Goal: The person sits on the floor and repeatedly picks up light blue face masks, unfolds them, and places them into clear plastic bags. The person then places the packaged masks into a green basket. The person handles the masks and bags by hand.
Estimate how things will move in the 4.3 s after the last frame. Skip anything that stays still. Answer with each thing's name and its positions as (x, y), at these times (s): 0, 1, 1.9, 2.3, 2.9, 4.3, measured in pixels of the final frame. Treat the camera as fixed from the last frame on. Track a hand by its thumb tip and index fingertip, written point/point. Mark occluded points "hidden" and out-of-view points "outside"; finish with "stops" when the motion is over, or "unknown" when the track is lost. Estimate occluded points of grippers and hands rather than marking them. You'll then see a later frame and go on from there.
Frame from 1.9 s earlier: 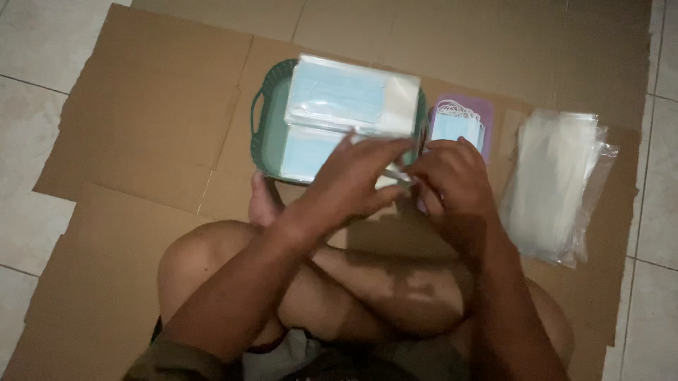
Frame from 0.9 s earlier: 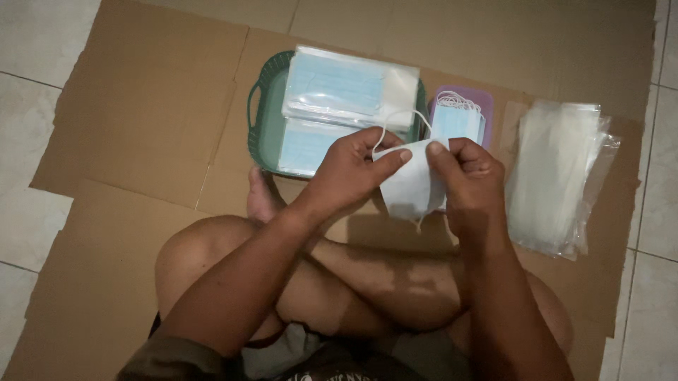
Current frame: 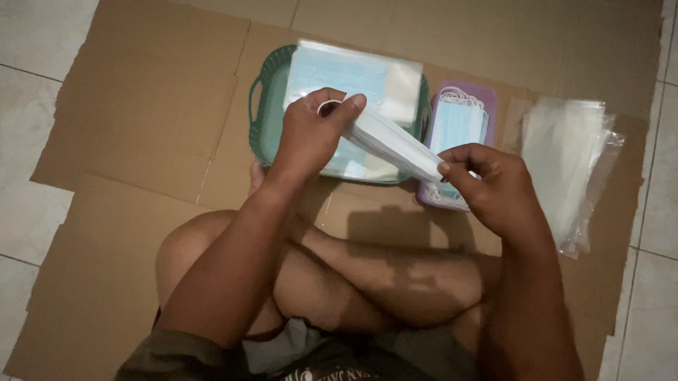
light blue face mask: (392, 145) (403, 182) (385, 173) (384, 174) (387, 178) (394, 190)
clear plastic bag: (557, 169) (557, 169) (557, 169) (549, 167) (541, 148) (407, 199)
left hand: (360, 101)/(356, 109) (398, 144)/(405, 119) (364, 131)/(379, 141) (365, 132)/(380, 145) (368, 145)/(381, 152) (382, 139)/(404, 145)
right hand: (446, 165)/(442, 161) (424, 148)/(432, 139) (532, 169)/(526, 176) (526, 159)/(524, 178) (568, 138)/(603, 94) (405, 155)/(408, 163)

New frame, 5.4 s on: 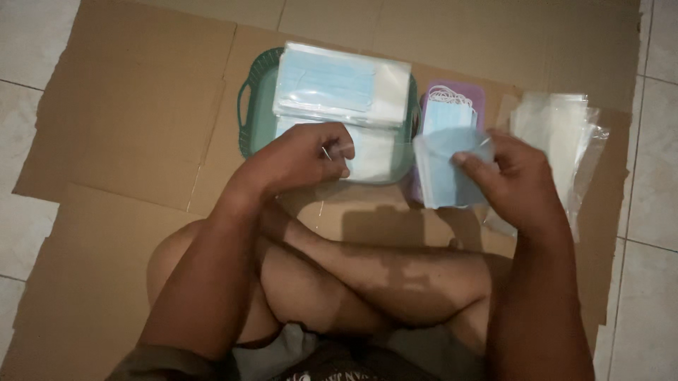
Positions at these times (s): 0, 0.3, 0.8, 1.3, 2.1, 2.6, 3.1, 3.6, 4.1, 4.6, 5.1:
light blue face mask: (447, 167) (482, 156) (435, 186) (446, 156) (463, 154) (415, 177) (395, 182) (401, 195) (402, 200) (403, 171) (387, 172)
clear plastic bag: (387, 164) (418, 78) (372, 179) (427, 86) (385, 141) (366, 99) (383, 105) (400, 107) (390, 108) (369, 105) (368, 123)
left hand: (341, 168)/(344, 164) (343, 120)/(334, 113) (360, 160)/(358, 162) (380, 156)/(356, 97) (369, 121)/(354, 129) (343, 95)/(340, 100) (374, 117)/(367, 106) (387, 134)/(377, 82) (393, 151)/(384, 85) (377, 149)/(353, 66) (378, 157)/(355, 68)
right hand: (461, 157)/(465, 163) (501, 140)/(497, 130) (446, 180)/(443, 176) (468, 132)/(463, 124) (483, 140)/(458, 139) (426, 155)/(425, 159) (397, 157)/(396, 162) (411, 165)/(398, 160) (417, 151)/(424, 160) (424, 162)/(426, 139) (411, 161)/(420, 164)

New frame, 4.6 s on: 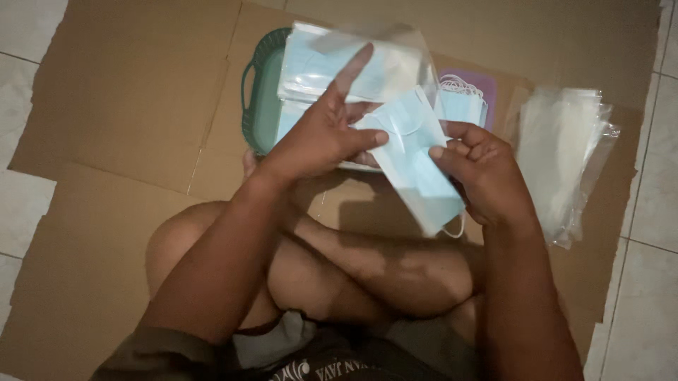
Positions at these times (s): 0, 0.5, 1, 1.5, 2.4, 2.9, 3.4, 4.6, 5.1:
light blue face mask: (413, 161) (397, 161) (385, 138) (364, 93) (380, 97) (379, 101) (381, 105) (383, 104) (383, 112)
clear plastic bag: (381, 90) (379, 109) (366, 99) (349, 78) (359, 81) (362, 89) (363, 88) (370, 86) (368, 91)
left hand: (389, 136)/(367, 48) (390, 145)/(370, 49) (379, 129)/(376, 44) (362, 114)/(355, 95) (399, 131)/(397, 109) (396, 133)/(383, 108) (401, 144)/(379, 111) (409, 145)/(419, 138) (386, 104)/(379, 91)
right hand: (434, 153)/(437, 129) (421, 150)/(430, 154) (415, 148)/(417, 144) (430, 152)/(442, 138) (435, 144)/(422, 117) (423, 166)/(422, 107) (422, 141)/(427, 132) (385, 151)/(423, 131) (389, 132)/(396, 136)

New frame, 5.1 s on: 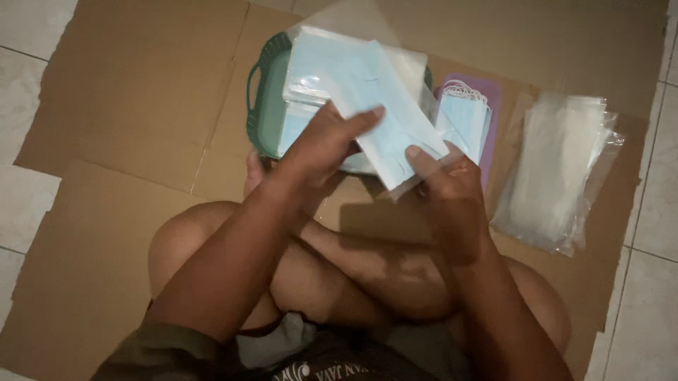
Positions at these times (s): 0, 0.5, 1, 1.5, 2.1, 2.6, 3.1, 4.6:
light blue face mask: (388, 116) (365, 117) (359, 103) (374, 90) (371, 78) (374, 85) (382, 87) (403, 204)
clear plastic bag: (373, 95) (349, 92) (352, 98) (372, 102) (376, 104) (379, 106) (386, 111) (400, 214)
left hand: (390, 109)/(384, 95) (343, 95)/(358, 72) (340, 78)/(383, 72) (363, 91)/(383, 84) (368, 100)/(372, 97) (369, 102)/(370, 96) (373, 105)/(379, 96) (416, 137)/(419, 138)
right hand: (394, 137)/(400, 141) (389, 153)/(408, 162) (358, 186)/(360, 154) (369, 175)/(376, 133) (370, 170)/(375, 132) (371, 181)/(374, 140) (376, 178)/(380, 137) (424, 146)/(425, 152)

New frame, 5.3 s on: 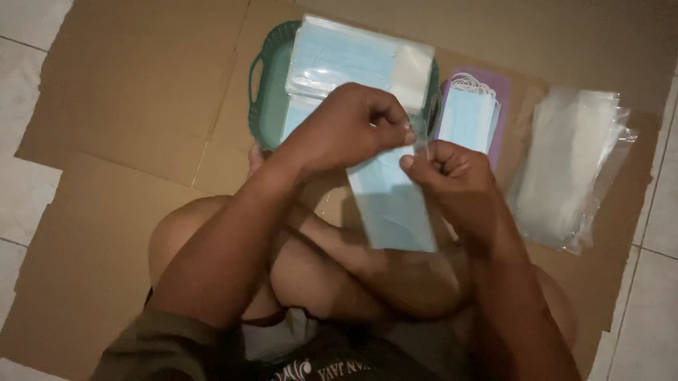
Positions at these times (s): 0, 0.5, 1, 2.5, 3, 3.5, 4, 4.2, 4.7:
light blue face mask: (392, 199) (383, 151) (443, 87) (430, 200) (418, 163) (430, 171) (411, 176) (488, 83) (388, 110)
clear plastic bag: (397, 215) (383, 154) (481, 75) (437, 205) (438, 167) (450, 166) (416, 176) (462, 80) (394, 91)
left hand: (408, 137)/(410, 133) (370, 104)/(361, 92) (375, 91)/(365, 81) (423, 181)/(446, 126) (367, 138)/(358, 140) (388, 161)/(388, 151) (421, 127)/(422, 121) (402, 92)/(390, 116) (364, 87)/(351, 68)
right hand: (406, 154)/(415, 174) (444, 178)/(443, 174) (519, 114)/(515, 111) (427, 166)/(427, 171) (482, 154)/(477, 154) (479, 137)/(480, 142) (463, 143)/(465, 140) (549, 110)/(553, 105) (481, 132)/(486, 106)

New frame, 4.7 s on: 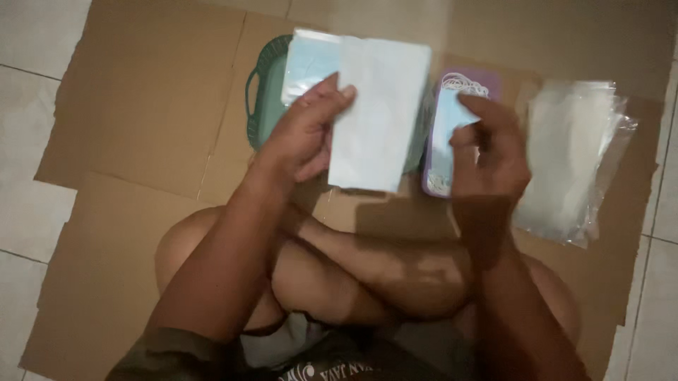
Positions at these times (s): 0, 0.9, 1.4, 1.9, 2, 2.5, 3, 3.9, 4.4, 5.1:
light blue face mask: (377, 114) (405, 177) (405, 173) (401, 200) (400, 194) (418, 147) (396, 190) (388, 187) (390, 151) (383, 60)
clear plastic bag: (381, 95) (408, 154) (405, 150) (405, 202) (407, 198) (435, 142) (399, 188) (388, 187) (387, 154) (414, 56)
left hand: (349, 93)/(340, 75) (411, 137)/(417, 131) (400, 126)/(407, 119) (395, 167)/(382, 172) (383, 162)/(377, 168) (355, 129)/(350, 138) (419, 136)/(407, 139) (410, 132)/(401, 132) (353, 93)/(347, 102) (348, 89)/(332, 67)
right hand: (464, 130)/(466, 105) (417, 139)/(428, 135) (429, 137)/(432, 151) (394, 179)/(398, 186) (405, 175)/(408, 177) (485, 131)/(486, 132) (425, 146)/(425, 151) (408, 147)/(394, 144) (454, 154)/(445, 143) (544, 113)/(542, 89)

